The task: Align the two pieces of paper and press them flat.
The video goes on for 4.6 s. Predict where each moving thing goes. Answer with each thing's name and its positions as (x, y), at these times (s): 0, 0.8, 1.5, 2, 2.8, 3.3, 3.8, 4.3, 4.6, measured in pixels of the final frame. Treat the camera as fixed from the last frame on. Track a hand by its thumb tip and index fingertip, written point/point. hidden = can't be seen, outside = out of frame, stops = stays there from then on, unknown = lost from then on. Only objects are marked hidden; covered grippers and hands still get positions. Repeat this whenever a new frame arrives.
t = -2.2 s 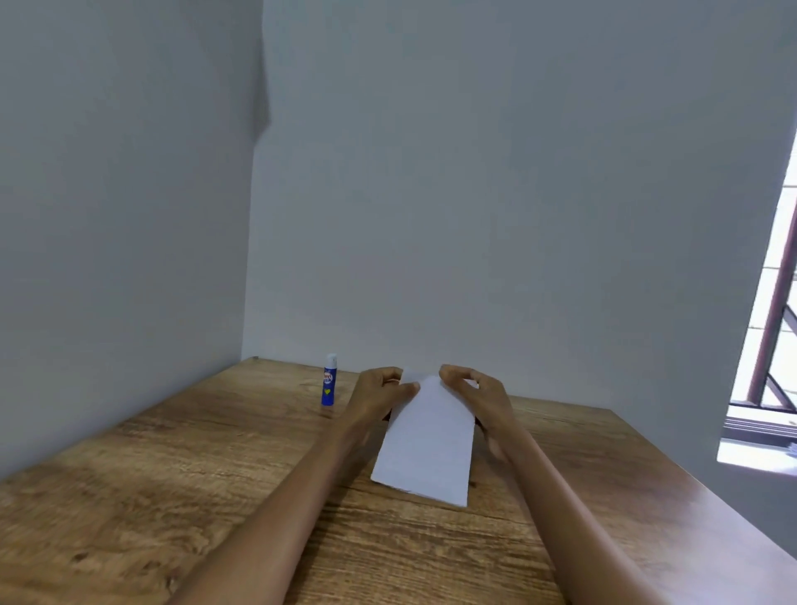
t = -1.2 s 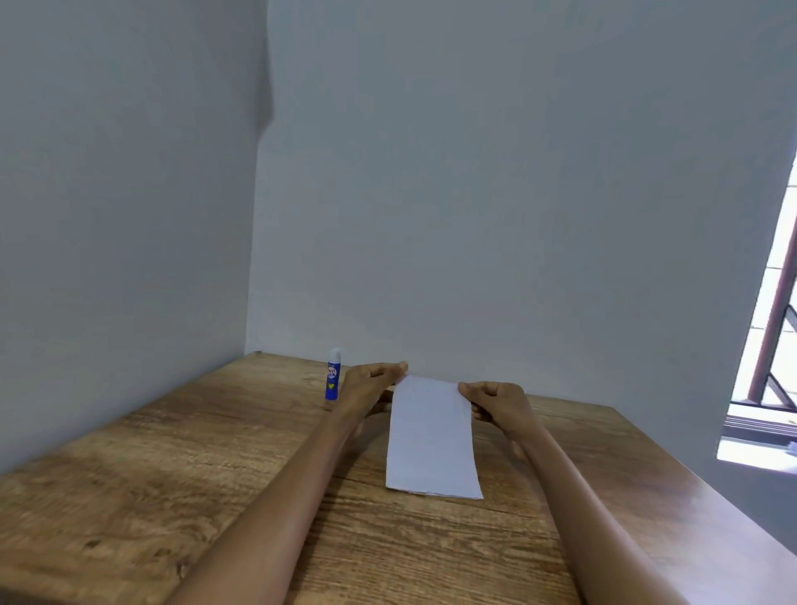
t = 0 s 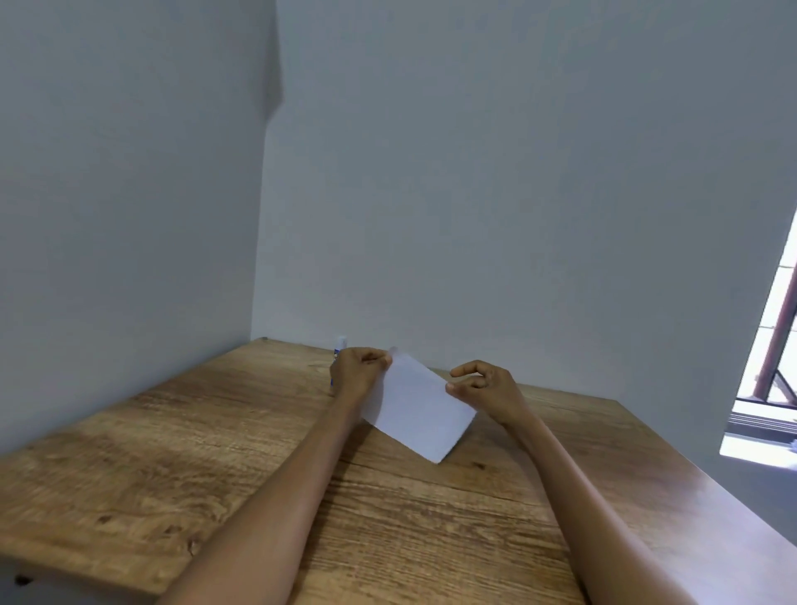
white paper sheets stuck together: (417, 407) (440, 405) (439, 391) (420, 424) (410, 395) (427, 400) (452, 409) (441, 402) (460, 393)
left hand: (388, 356)/(386, 355) (407, 360)/(410, 325) (400, 348)/(398, 357) (444, 364)/(446, 367) (377, 340)/(380, 349) (394, 349)/(394, 359) (443, 358)/(427, 354) (421, 359)/(432, 377) (442, 378)/(440, 384)
right hand: (444, 385)/(451, 377) (471, 388)/(474, 404) (482, 382)/(480, 397) (445, 376)/(448, 395) (447, 372)/(440, 379) (443, 369)/(444, 382) (475, 361)/(469, 387) (465, 363)/(461, 385) (477, 358)/(478, 374)

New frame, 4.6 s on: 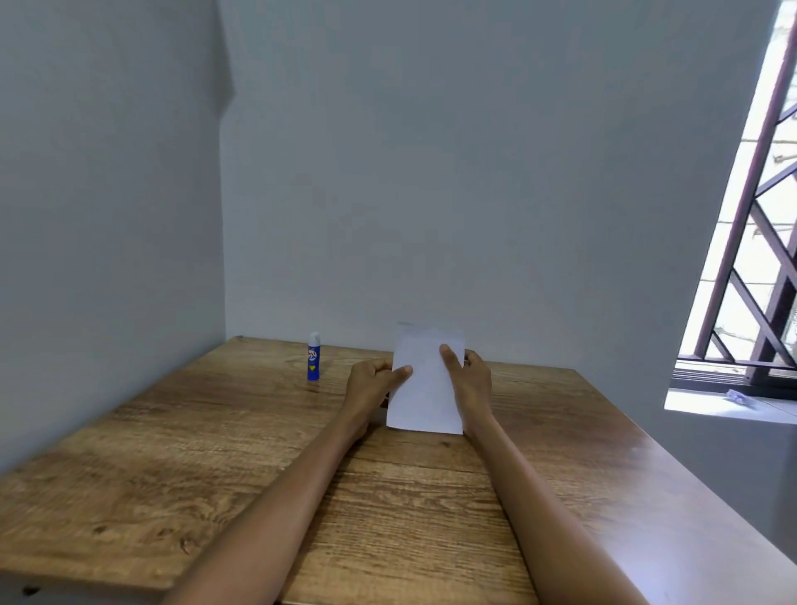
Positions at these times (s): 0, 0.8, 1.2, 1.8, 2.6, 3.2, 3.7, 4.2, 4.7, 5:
white paper sheets stuck together: (427, 379) (421, 364) (414, 362) (402, 343) (402, 336) (421, 357) (412, 379) (415, 381) (410, 395) (411, 395)
left hand: (409, 367)/(408, 373) (411, 382)/(406, 383) (381, 359)/(381, 378) (394, 362)/(384, 367) (410, 373)/(402, 369) (416, 392)/(411, 387) (401, 372)/(397, 373) (395, 362)/(398, 371) (382, 358)/(384, 359) (381, 359)/(385, 361)
right hand: (441, 346)/(444, 360) (449, 359)/(439, 374) (431, 371)/(425, 380) (432, 370)/(428, 378) (436, 361)/(433, 367) (439, 356)/(436, 367) (413, 370)/(420, 367) (429, 361)/(422, 363) (411, 362)/(417, 362) (428, 355)/(422, 379)

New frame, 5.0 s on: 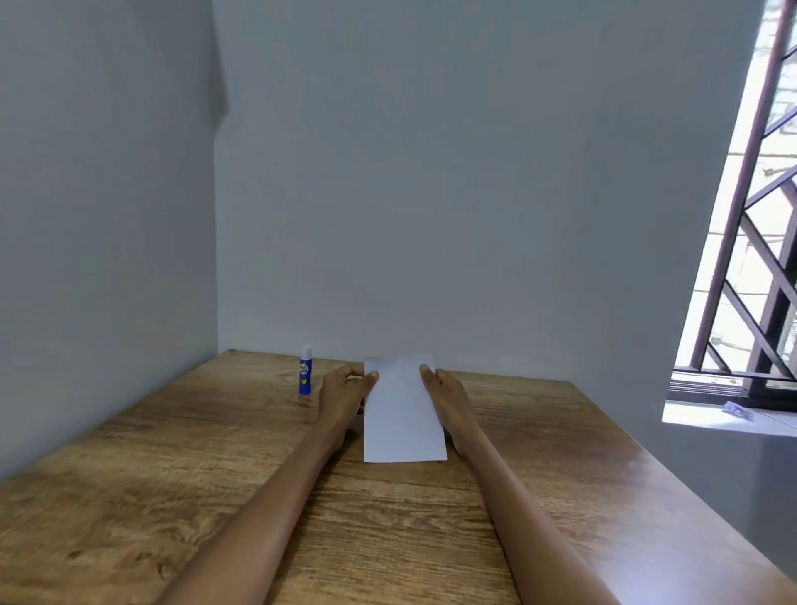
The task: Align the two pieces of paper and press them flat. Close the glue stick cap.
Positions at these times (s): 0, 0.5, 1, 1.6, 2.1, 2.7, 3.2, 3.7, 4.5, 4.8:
white paper sheets stuck together: (402, 409) (427, 390) (482, 408) stops
blue glue stick: (305, 372) (305, 372) (305, 372) (305, 372) (305, 372) (322, 359) (329, 368) (335, 367) (324, 367) (329, 364)
left hand: (373, 372)/(377, 374) (393, 386)/(377, 361) (452, 401)/(453, 395) (439, 394)/(440, 375) (294, 381)/(278, 365) (332, 356)/(326, 368) (335, 355)/(345, 358) (341, 363)/(350, 363) (329, 355)/(336, 353) (333, 353)/(340, 347)
right hand: (420, 368)/(414, 392) (453, 376)/(448, 383) (516, 389)/(509, 392) (508, 376)/(506, 377) (351, 375)/(343, 373) (347, 367)/(344, 362) (330, 376)/(319, 384) (318, 385)/(325, 374) (325, 380)/(314, 390) (310, 378)/(315, 381)

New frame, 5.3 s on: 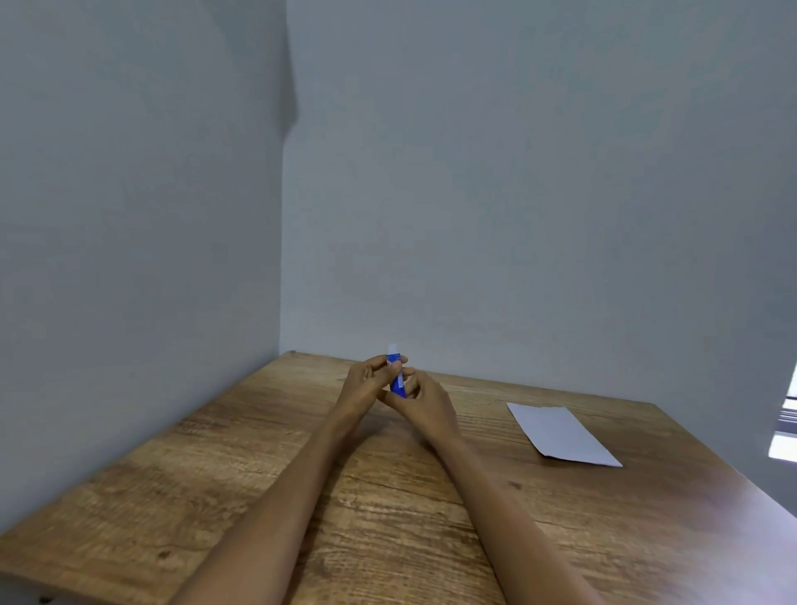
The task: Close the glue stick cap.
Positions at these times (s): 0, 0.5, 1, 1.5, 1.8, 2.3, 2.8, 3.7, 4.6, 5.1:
blue glue stick: (396, 372) (387, 371) (389, 366) (390, 371) (398, 372) (397, 372) (395, 366) (410, 370) (406, 386) (411, 380)
left hand: (400, 361)/(408, 360) (390, 358)/(399, 354) (393, 361)/(403, 358) (394, 361)/(402, 357) (401, 365)/(408, 360) (401, 365)/(407, 360) (400, 362)/(406, 357) (416, 378)/(419, 363) (419, 383)/(417, 374) (417, 391)/(421, 379)
right hand: (376, 388)/(393, 395) (393, 380)/(373, 390) (381, 383)/(379, 389) (387, 386)/(381, 393) (381, 387)/(400, 398) (380, 388)/(396, 398) (384, 386)/(388, 392) (409, 387)/(418, 368) (436, 370)/(438, 362) (435, 353)/(429, 348)

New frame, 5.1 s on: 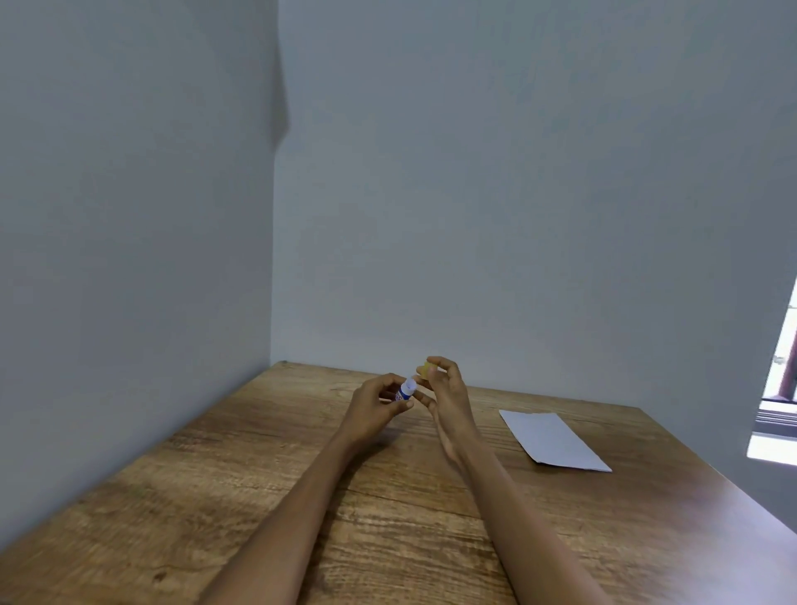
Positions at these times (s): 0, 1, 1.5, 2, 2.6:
blue glue stick: (406, 390) (393, 397) (410, 395) (409, 398) (439, 405)
yellow glue stick cap: (426, 369) (411, 389) (425, 390) (428, 393) (440, 381)
left hand: (411, 401)/(416, 389) (404, 405)/(403, 386) (414, 396)/(419, 377) (418, 402)/(419, 387) (432, 398)/(448, 393)
right hand: (429, 363)/(423, 358) (414, 390)/(408, 376) (424, 383)/(423, 387) (423, 391)/(424, 399) (436, 411)/(434, 401)

